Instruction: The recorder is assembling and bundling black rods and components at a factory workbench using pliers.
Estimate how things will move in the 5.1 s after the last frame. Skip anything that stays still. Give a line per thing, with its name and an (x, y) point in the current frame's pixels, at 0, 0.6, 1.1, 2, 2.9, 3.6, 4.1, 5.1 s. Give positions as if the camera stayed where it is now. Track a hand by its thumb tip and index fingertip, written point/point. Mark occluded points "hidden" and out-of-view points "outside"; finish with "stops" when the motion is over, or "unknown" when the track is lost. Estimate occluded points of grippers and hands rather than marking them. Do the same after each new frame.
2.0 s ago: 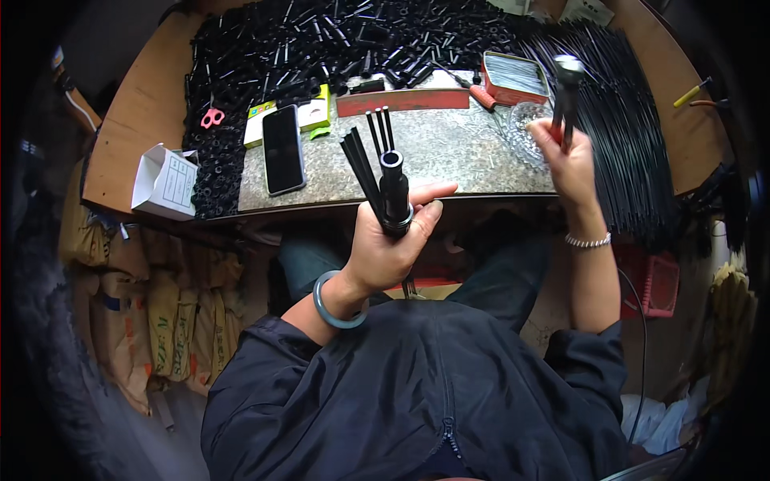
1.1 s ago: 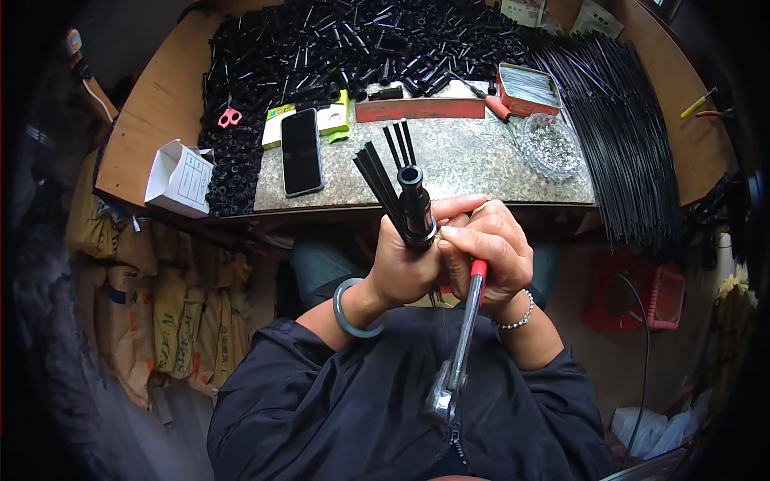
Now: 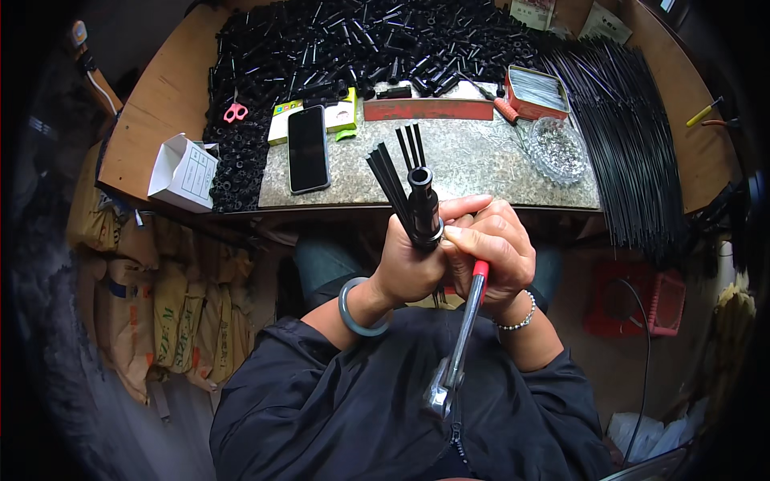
red-handled pliers: (466, 329) (484, 213) (472, 222) (469, 229) (501, 180) stops
black rod bundle with tubular hub: (421, 228) (378, 193) (390, 198) (384, 196) (477, 292) (511, 230) (518, 209) (514, 218)
left hand: (470, 238)/(477, 194) (421, 187)/(436, 157) (429, 191)/(438, 161) (422, 190)/(439, 157) (338, 221)/(378, 259) (506, 268)/(518, 206) (508, 229)/(524, 204) (240, 157)/(233, 149)
right hand: (436, 250)/(448, 232) (495, 271)/(473, 235) (503, 277)/(482, 222) (495, 272)/(521, 275) (576, 327)/(564, 240) (449, 257)/(454, 267) (551, 195)/(512, 164) (479, 230)/(504, 209)

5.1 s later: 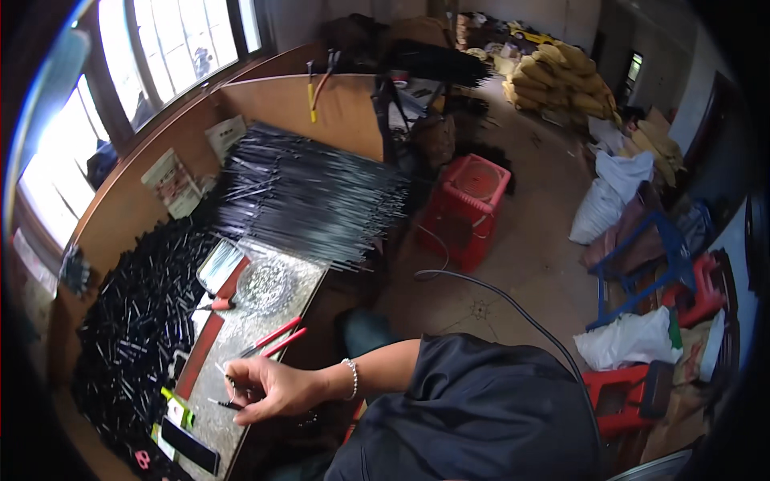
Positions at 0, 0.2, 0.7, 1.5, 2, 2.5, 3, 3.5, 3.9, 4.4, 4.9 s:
black rod bundle with tubular hub: (247, 397) (248, 396) (256, 394) (246, 412) (240, 417) (243, 415) (241, 418) (240, 420) (241, 419) (241, 417) (241, 424)
round black plastic cap: hidden hidden hidden (203, 392) (204, 395) (211, 402) (214, 405) (214, 406) (215, 404) (213, 409) (211, 413)
left hand: outside outside (153, 449)/(146, 437) (193, 403)/(192, 378) (197, 408)/(191, 383) (224, 417)/(203, 390) (223, 418)/(209, 397) (223, 420)/(207, 398) (223, 421)/(209, 399) (229, 417)/(202, 395) (221, 417)/(199, 398)
right hand: (240, 425)/(239, 399) (239, 425)/(241, 402) (251, 414)/(247, 400) (243, 416)/(239, 409) (249, 419)/(238, 408) (253, 416)/(236, 407) (249, 418)/(244, 413) (240, 405)/(236, 406) (241, 409)/(239, 410) stops

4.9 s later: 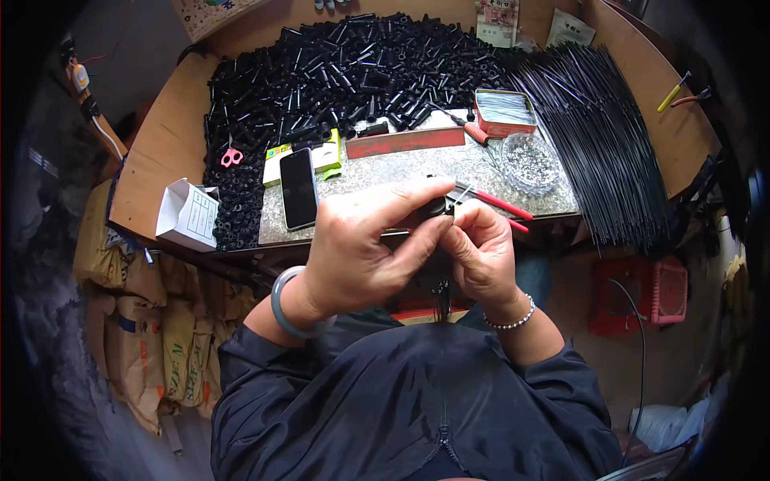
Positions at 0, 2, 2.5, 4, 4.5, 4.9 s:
red-handled pliers: (486, 203) (470, 199) (475, 204) (454, 283) (450, 259) (471, 228)
black rod bundle with tubular hub: (443, 247) (343, 225) (359, 214) (385, 241) (386, 241) (374, 236)
round black plastic cap: (434, 207) (338, 214) (356, 202) (383, 229) (385, 230) (371, 227)
left hand: (437, 221)/(446, 182) (372, 190)/(393, 184) (377, 183)/(397, 175) (412, 213)/(427, 200) (412, 213)/(424, 200) (401, 204)/(416, 193)
right hand: (445, 234)/(442, 231) (465, 231)/(476, 224) (486, 245)/(491, 223) (481, 331)/(463, 302) (481, 289)/(456, 254) (478, 254)/(487, 254)

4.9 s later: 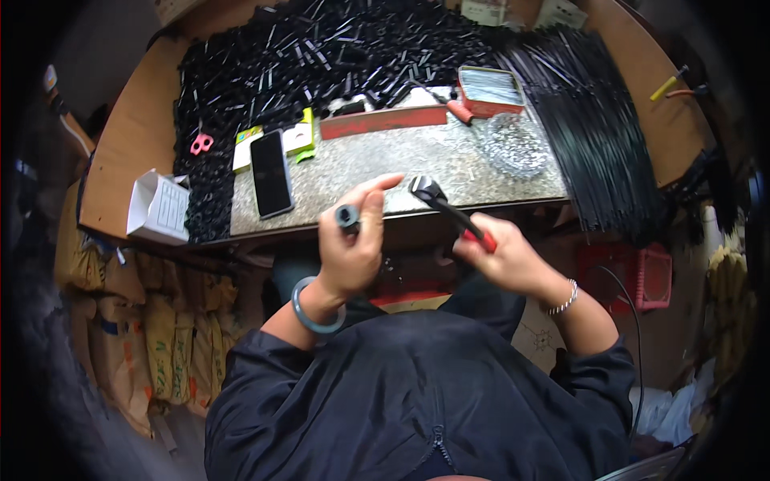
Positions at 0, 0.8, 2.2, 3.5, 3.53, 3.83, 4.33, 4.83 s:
red-handled pliers: (457, 216) (497, 127) (435, 320) (399, 153) (407, 153) (434, 247) (450, 238) (439, 230)
black rod bundle with tubular hub: (350, 227) (375, 238) (393, 245) (381, 229) (376, 225) (362, 219) (371, 223) (361, 208)
round black plastic cap: (346, 216) (374, 227) (384, 235) (370, 216) (364, 214) (347, 208) (361, 213) (349, 201)
left hand: (380, 191)/(397, 178) (406, 207)/(420, 192) (437, 240)/(432, 190) (403, 205)/(411, 178) (395, 198)/(406, 175) (377, 181)/(393, 161) (387, 187)/(403, 171) (382, 179)/(403, 170)
right hand: (464, 244)/(474, 243) (521, 141)/(524, 139) (394, 257)/(406, 234) (400, 214)/(403, 167) (411, 216)/(406, 171) (456, 286)/(433, 255) (469, 279)/(474, 270) (462, 266)/(475, 265)

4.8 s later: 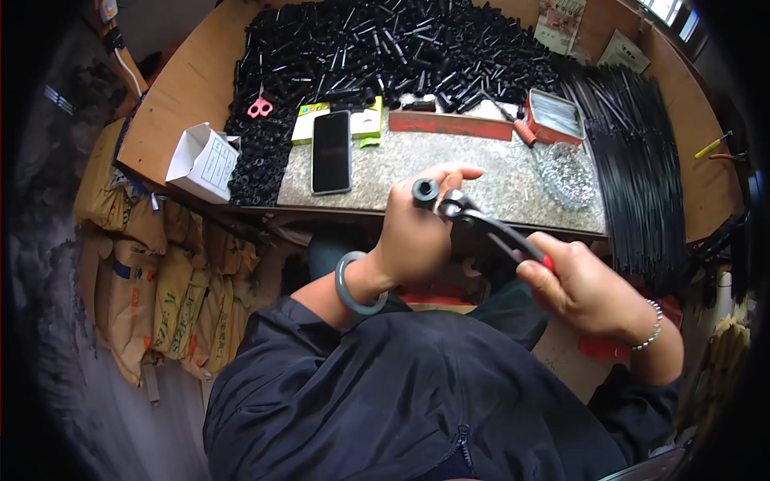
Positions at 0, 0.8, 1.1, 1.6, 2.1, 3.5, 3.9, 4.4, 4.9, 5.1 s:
red-handled pliers: (500, 234) (516, 188) stops
black rod bundle with tubular hub: (423, 201) (444, 247) (480, 187) (220, 215) (321, 319) hidden hidden hidden hidden hidden
round black plastic cap: (425, 190) (456, 195) (516, 97) hidden hidden hidden hidden hidden hidden hidden
bunch of hinged black rods: hidden hidden hidden hidden hidden (643, 162) (642, 161) (649, 156) (667, 159) (674, 162)
left hand: (464, 177)/(479, 172) (460, 276)/(462, 253) (459, 270)/(459, 263) (255, 291)/(242, 280) (312, 348)/(283, 334) (459, 278)/(472, 259) (463, 280)/(475, 260) (456, 286)/(473, 266) stops
right hand: (518, 272)/(527, 273) (493, 412)/(474, 398) outside/(479, 473) outside/(495, 467) outside/(470, 466) (639, 161)/(645, 163) (640, 164)/(642, 165) (649, 162)/(657, 165) (667, 166)/(674, 174) (679, 166)/(684, 176)

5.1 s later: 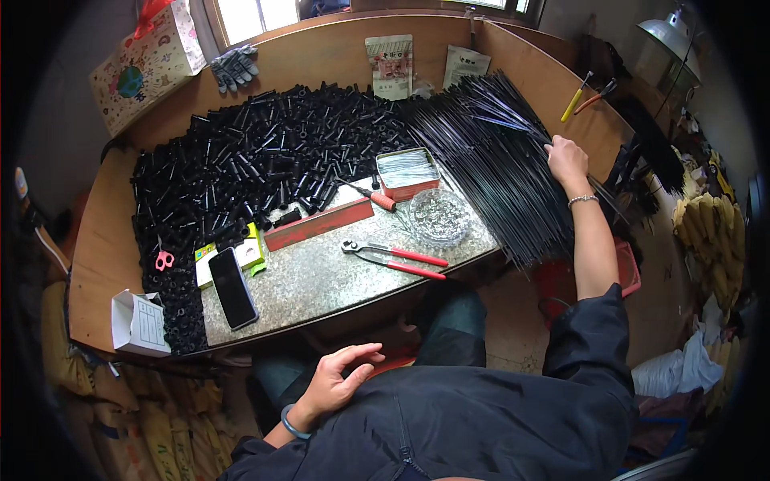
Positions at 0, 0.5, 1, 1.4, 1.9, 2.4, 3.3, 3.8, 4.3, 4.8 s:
bunch of hinged black rods: (541, 142) (564, 127) (544, 108) (546, 98) (563, 94) (587, 88) (469, 133) (300, 230) (306, 240) (274, 233)
left hand: (372, 368)/(379, 346) (378, 367)/(385, 347) (389, 371)/(397, 350) (388, 370)/(395, 351) (500, 273)/(510, 234) (540, 182)/(533, 170) (464, 177)/(368, 88) (306, 217)/(281, 178) (318, 235)/(306, 212) (313, 232)/(310, 226)
right hand: (547, 143)/(557, 147) (574, 138)/(583, 141) (546, 118)/(558, 120) (552, 103)/(566, 108) (573, 107)/(586, 104) (596, 100)/(610, 95) (501, 189)/(491, 178) (376, 311)/(354, 282) (338, 269)/(326, 241) (315, 227)/(313, 215)

